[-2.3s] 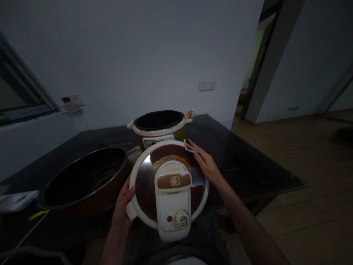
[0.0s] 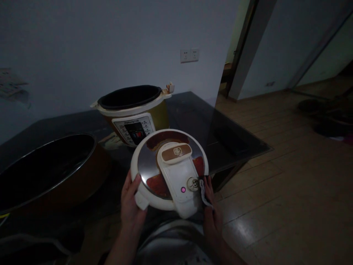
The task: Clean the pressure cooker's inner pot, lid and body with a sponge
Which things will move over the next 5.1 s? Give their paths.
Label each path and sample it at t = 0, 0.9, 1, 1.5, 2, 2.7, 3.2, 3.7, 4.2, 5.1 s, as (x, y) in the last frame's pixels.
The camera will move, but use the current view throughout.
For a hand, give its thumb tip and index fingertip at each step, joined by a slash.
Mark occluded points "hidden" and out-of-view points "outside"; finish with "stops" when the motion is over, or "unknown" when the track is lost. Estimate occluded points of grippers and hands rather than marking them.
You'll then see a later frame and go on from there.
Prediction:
white-rimmed pressure cooker lid: (170, 171) (175, 170) (175, 169) (176, 171) (176, 170) (176, 166) stops
black and white sponge cloth: (205, 191) (178, 194) (178, 188) (200, 200) (197, 191) (165, 166) (182, 180) (196, 180) (209, 187) (220, 163)
left hand: (143, 173)/(139, 164) (151, 171)/(147, 163) (151, 171)/(147, 163) (151, 171)/(147, 163) (151, 171)/(147, 162) (150, 176)/(140, 164) (152, 176)/(141, 163) (153, 176)/(142, 163) (149, 173)/(142, 161) (151, 175)/(141, 160)
right hand: (207, 208)/(201, 188) (172, 225)/(161, 215) (170, 221)/(158, 211) (198, 223)/(189, 228) (194, 214)/(180, 202) (155, 181)/(152, 160) (182, 199)/(167, 183) (201, 191)/(189, 174) (210, 198)/(205, 179) (226, 153)/(217, 146)

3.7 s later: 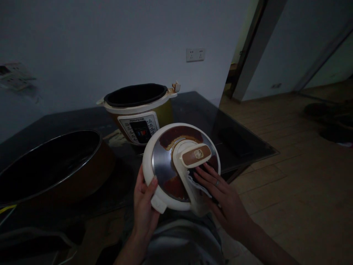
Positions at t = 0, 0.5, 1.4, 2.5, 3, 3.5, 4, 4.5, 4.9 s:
black and white sponge cloth: (201, 181) (213, 189) (225, 166) (187, 151) (205, 156) (213, 155) (185, 155) (184, 148) (178, 150)
right hand: (205, 193)/(194, 175) (214, 200)/(209, 181) (232, 156)/(222, 148) (174, 174)/(166, 172) (208, 176)/(194, 173) (216, 157)/(212, 140) (181, 174)/(166, 168) (185, 153)/(174, 146) (180, 153)/(168, 158)

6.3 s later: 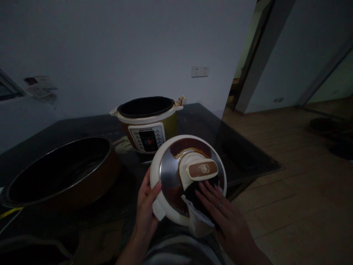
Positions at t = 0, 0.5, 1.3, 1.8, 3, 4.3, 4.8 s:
white-rimmed pressure cooker lid: (188, 180) (188, 180) (188, 180) (187, 181) (186, 182) (193, 174) (240, 148)
black and white sponge cloth: (200, 200) (174, 194) (177, 201) (244, 175) (204, 166) (227, 134) (260, 164)
left hand: (162, 181)/(153, 166) (160, 181)/(153, 167) (162, 182)/(153, 168) (162, 180)/(154, 166) (163, 179)/(155, 165) (176, 181)/(160, 157) (208, 185)/(216, 155)
right hand: (214, 213)/(196, 194) (185, 204)/(171, 185) (196, 213)/(176, 196) (248, 188)/(246, 178) (206, 179)/(197, 162) (220, 132)/(215, 134) unknown

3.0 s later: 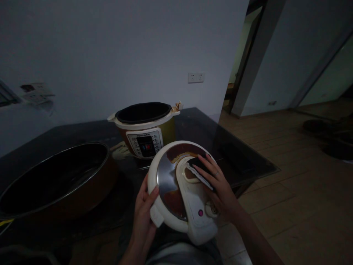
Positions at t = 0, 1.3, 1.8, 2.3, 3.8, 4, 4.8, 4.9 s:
white-rimmed pressure cooker lid: (184, 187) (189, 179) (222, 155) (229, 171) (207, 149) (205, 148) (207, 143) (208, 143)
black and white sponge cloth: (201, 170) (223, 138) (255, 167) (299, 206) hidden hidden (218, 168) (217, 168)
left hand: (161, 185)/(153, 171) (173, 187)/(158, 162) (204, 189)/(210, 159) (212, 189)/(220, 188) (181, 152)/(186, 147) (181, 152)/(186, 144) (195, 158)/(199, 146) (196, 158)/(200, 146)
right hand: (203, 184)/(194, 166) (216, 136)/(211, 138) unknown

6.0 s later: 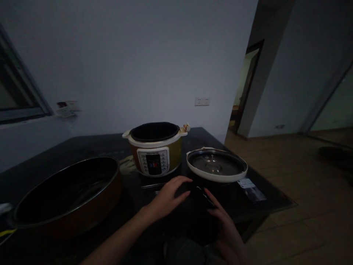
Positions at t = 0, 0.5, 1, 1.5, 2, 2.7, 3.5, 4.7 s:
black and white sponge cloth: (202, 199) (173, 187) (123, 147) (146, 144) (146, 142) (158, 141) (172, 139) (138, 146)
left hand: (189, 193)/(193, 181) (173, 191)/(177, 185) (123, 137)/(130, 138) (140, 147)/(149, 143) (145, 145)/(151, 142) (155, 146)/(158, 144) (171, 140)/(176, 150) (143, 142)/(143, 140)
right hand: (208, 207)/(205, 189) (176, 191)/(174, 178) (173, 167)/(168, 164) (168, 162)/(164, 149) (166, 166)/(164, 152) (168, 162)/(164, 148) (168, 164)/(162, 154) (170, 162)/(164, 148)

